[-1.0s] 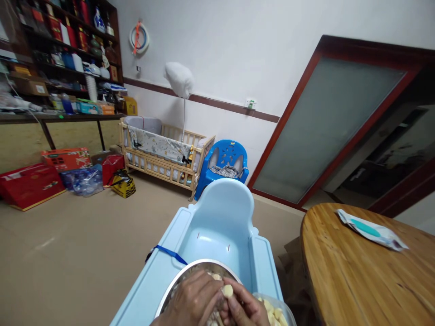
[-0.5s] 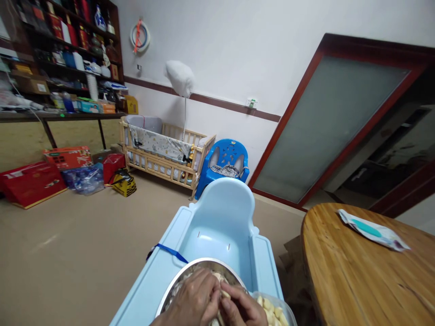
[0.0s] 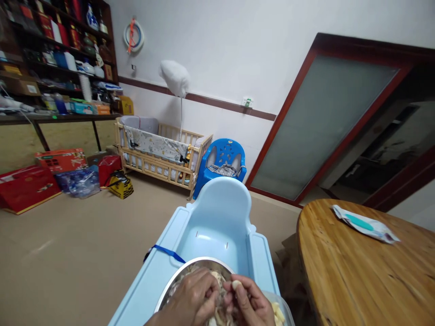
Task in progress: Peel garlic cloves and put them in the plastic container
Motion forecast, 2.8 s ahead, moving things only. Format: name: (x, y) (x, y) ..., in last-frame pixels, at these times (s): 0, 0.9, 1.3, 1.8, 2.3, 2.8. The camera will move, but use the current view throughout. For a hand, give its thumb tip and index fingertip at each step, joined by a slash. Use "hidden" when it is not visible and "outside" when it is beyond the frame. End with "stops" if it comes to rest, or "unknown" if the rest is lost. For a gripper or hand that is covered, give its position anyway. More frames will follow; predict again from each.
left hand: (214, 287)/(215, 299) (208, 278)/(218, 277) (207, 273)/(216, 275) (201, 273)/(208, 283) (203, 271)/(212, 275) (203, 266)/(203, 274)
right hand: (237, 284)/(231, 278) (280, 295)/(271, 291) (249, 291)/(241, 283) (240, 301)/(234, 303) (230, 312)/(212, 288) (241, 288)/(234, 284)

